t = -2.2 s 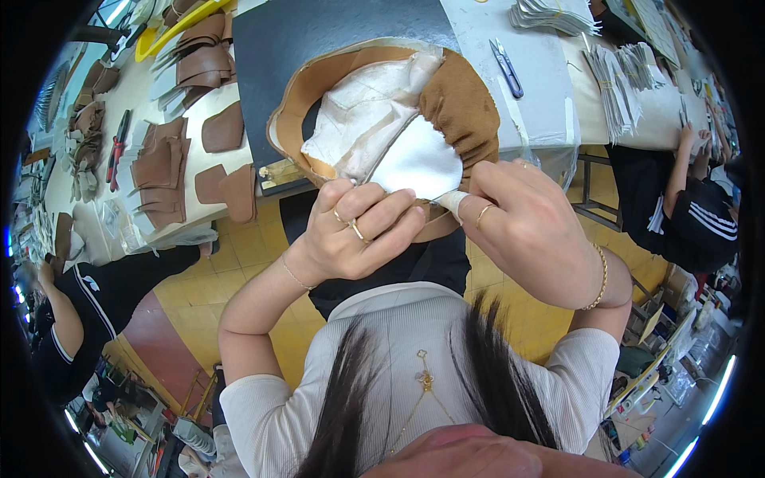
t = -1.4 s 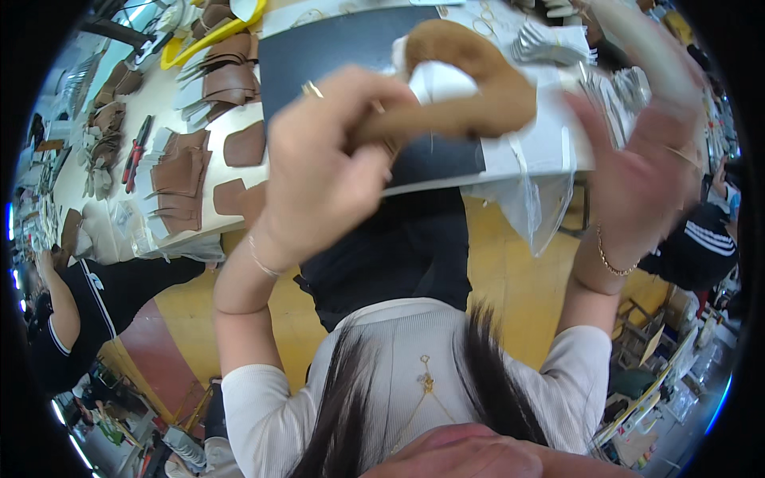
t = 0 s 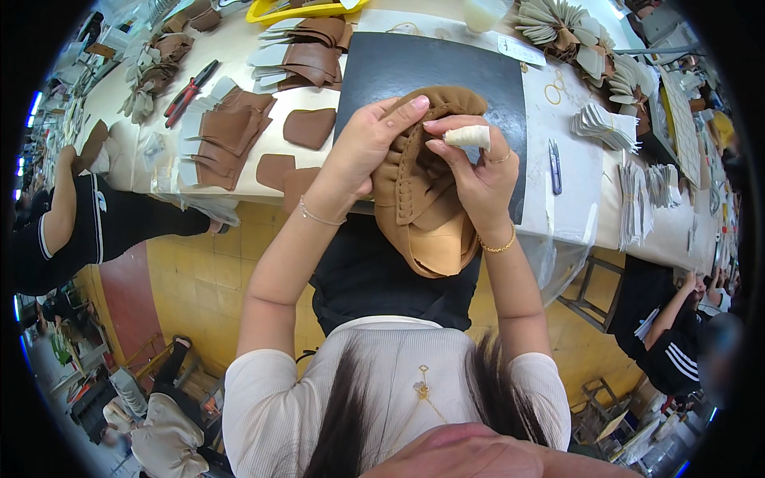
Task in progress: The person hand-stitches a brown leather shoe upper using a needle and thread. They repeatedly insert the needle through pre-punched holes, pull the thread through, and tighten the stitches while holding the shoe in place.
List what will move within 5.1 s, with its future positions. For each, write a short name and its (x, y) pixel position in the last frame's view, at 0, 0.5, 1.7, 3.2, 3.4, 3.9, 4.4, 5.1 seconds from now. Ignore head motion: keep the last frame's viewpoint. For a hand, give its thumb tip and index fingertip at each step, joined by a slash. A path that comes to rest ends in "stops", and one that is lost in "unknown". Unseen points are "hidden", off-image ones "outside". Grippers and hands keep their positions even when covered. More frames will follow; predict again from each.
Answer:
brown leather shoe upper: (421, 182) (405, 183) (424, 193) (443, 265) (429, 271) (423, 276) (425, 257) (432, 267)
sewing needle with thread: (430, 134) (560, 194) (427, 185) hidden hidden (551, 170) (457, 330) (451, 326)
left hand: (418, 99)/(435, 109) (373, 93)/(403, 99) (419, 183)/(413, 157) (445, 264)/(444, 251) (445, 259)/(442, 247) (437, 266)/(432, 263) (410, 330)/(419, 341) (408, 326)/(418, 337)
right hand: (434, 143)/(443, 134) (644, 199)/(637, 169) (452, 216)/(448, 203) (467, 232)/(468, 231) (474, 202)/(474, 206) (566, 151)/(559, 142) (495, 309)/(502, 305) (486, 306)/(496, 304)

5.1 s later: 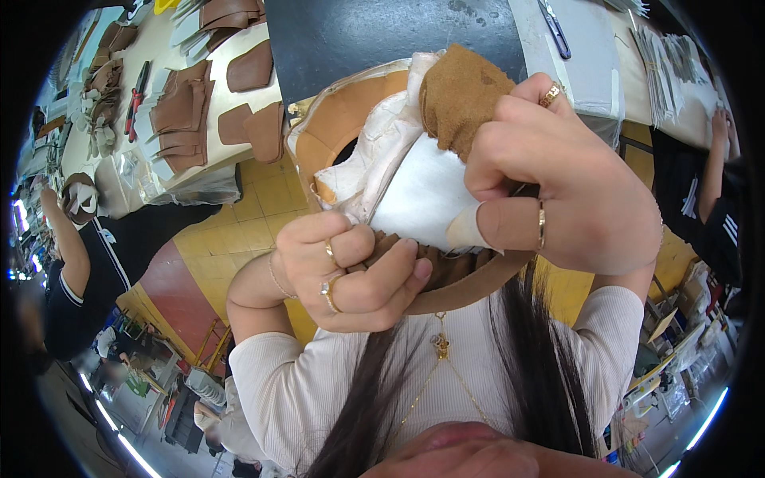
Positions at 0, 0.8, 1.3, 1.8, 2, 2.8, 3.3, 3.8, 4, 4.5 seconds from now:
brown leather shoe upper: (409, 173) (435, 197) (431, 177) (430, 164) (397, 122) (405, 84) (420, 46) (349, 37) (326, 21) outside
sewing needle with thread: (449, 250) hidden hidden hidden hidden hidden (600, 42) (425, 1) (374, 3) (459, 76)
left hand: (405, 254)/(416, 269) (443, 186)/(431, 169) (464, 130)/(442, 134) (457, 102)/(450, 114) (403, 38)/(426, 38) outside outside outside outside (435, 86)/(407, 55)
right hand: (497, 212)/(507, 210) (476, 186)/(463, 154) (459, 145)/(459, 133) (473, 122)/(465, 98) outside (399, 41)/(405, 7) (722, 172)/(713, 152) (465, 50)/(441, 9) (418, 59)/(406, 24) (485, 122)/(478, 106)

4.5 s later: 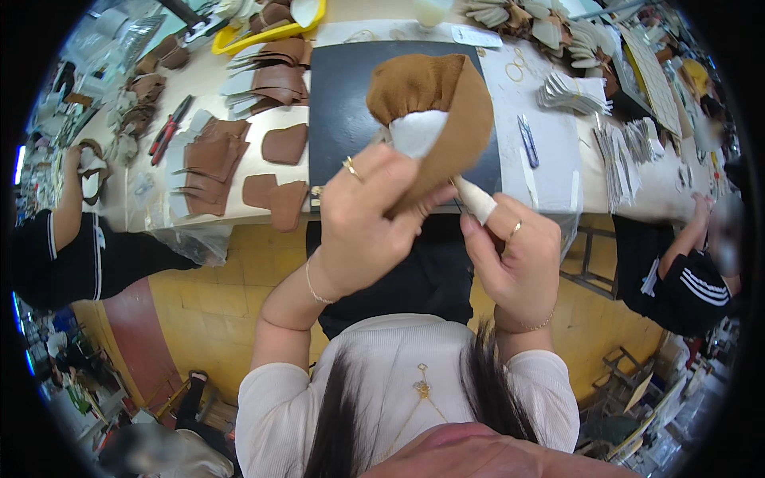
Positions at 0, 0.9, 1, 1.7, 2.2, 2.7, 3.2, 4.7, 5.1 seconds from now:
brown leather shoe upper: (430, 125) (458, 196) (455, 189) (463, 208) (464, 209) (456, 200) (462, 220) (463, 204) (506, 200)
sewing needle with thread: (455, 189) (485, 249) (482, 242) (503, 259) (553, 236) hidden hidden hidden hidden
left hand: (441, 195)/(429, 173) (460, 278)/(483, 256) (460, 273)/(482, 251) (475, 287)/(488, 275) (477, 287)/(485, 279) (481, 280)/(497, 267) (466, 305)/(481, 292) (459, 286)/(471, 277) (496, 198)/(492, 178)
right hand: (468, 221)/(465, 210) (474, 296)/(476, 280) (471, 296)/(472, 282) (522, 266)/(541, 241) (542, 242)/(549, 222) (507, 260)/(514, 252) (638, 197)/(623, 189) (503, 296)/(506, 294) (538, 179)/(531, 171)

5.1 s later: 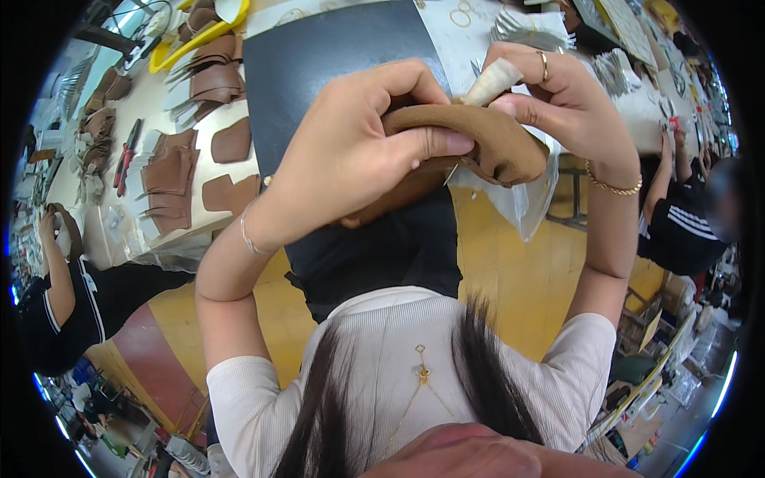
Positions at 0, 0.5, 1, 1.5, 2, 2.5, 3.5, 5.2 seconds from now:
brown leather shoe upper: (454, 149) (412, 179) (402, 164) (383, 169) (393, 170) (382, 149) (361, 134) (418, 256)
sewing needle with thread: hidden (396, 150) (397, 140) (397, 129) (398, 117) (453, 136) (345, 104) hidden
left hand: (442, 150)/(432, 129) (410, 93)/(407, 99) (359, 84)/(373, 83) (352, 80)/(377, 85) (369, 72)/(393, 78) (328, 55)/(350, 60) (308, 72)/(344, 73) (390, 252)/(402, 230)
right hand: (488, 119)/(480, 111) (442, 90)/(422, 82) (386, 116)/(395, 101) (371, 125)/(385, 112) (394, 126)/(410, 121) (457, 117)/(467, 113) (374, 128)/(372, 121) (433, 256)/(436, 240)

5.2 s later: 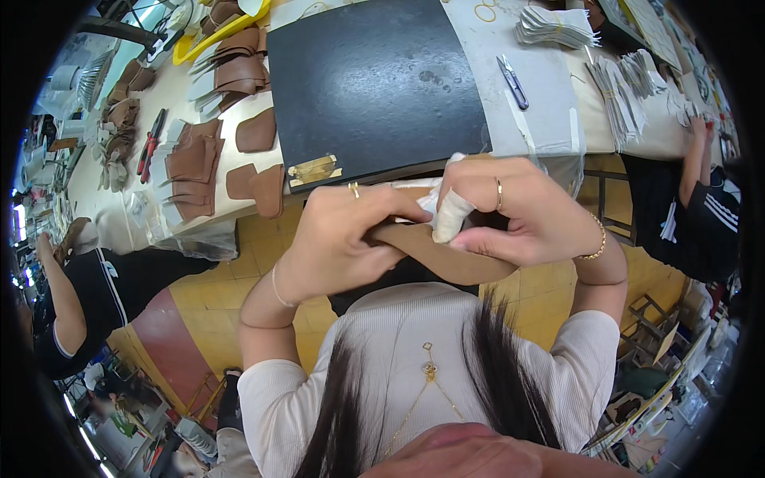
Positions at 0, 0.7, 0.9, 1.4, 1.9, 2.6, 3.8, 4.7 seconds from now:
brown leather shoe upper: (436, 245) (422, 210) (413, 201) (422, 208) (403, 231) (403, 236) (436, 95) (350, 102)
sewing needle with thread: hidden hidden hidden (511, 97) (427, 273) (422, 275) hidden (330, 86)
left hand: (409, 240)/(422, 218) (430, 200)/(431, 188) (424, 185)/(424, 172) (395, 249)/(406, 231) (395, 284)/(371, 304) (397, 284)/(384, 295) (459, 288)/(412, 124) (288, 65)/(307, 82)
right hand: (450, 246)/(454, 229) (435, 158)/(444, 149) (434, 123)/(442, 123) (523, 82)/(506, 64) (468, 253)/(472, 246) (450, 259)/(462, 248) (461, 144)/(482, 124) (362, 112)/(358, 95)

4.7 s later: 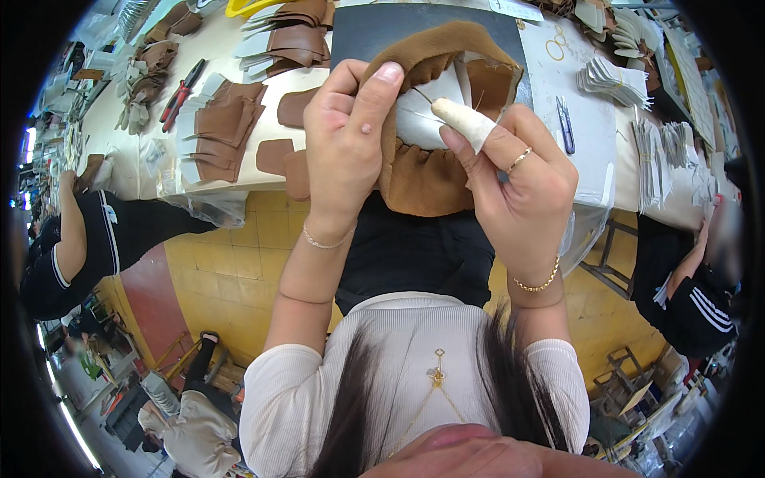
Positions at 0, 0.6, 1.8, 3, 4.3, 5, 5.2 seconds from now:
brown leather shoe upper: (440, 119) (444, 126) (489, 153) (499, 161) (514, 187) (484, 179) (480, 174)
sewing needle with thread: (423, 96) (434, 97) hidden hidden hidden hidden (507, 87)
left hand: (387, 58)/(397, 81) (393, 60)/(402, 88) (455, 235)/(468, 231) (459, 251)/(486, 242) (594, 128)/(552, 127) (501, 67)/(502, 89) (494, 65)/(497, 87)
right hand: (449, 133)/(451, 115) (460, 128)/(459, 102) (464, 223)/(477, 208) (477, 257)/(481, 230) (560, 160)/(557, 149) (498, 98)/(510, 96) (502, 102)/(518, 100)

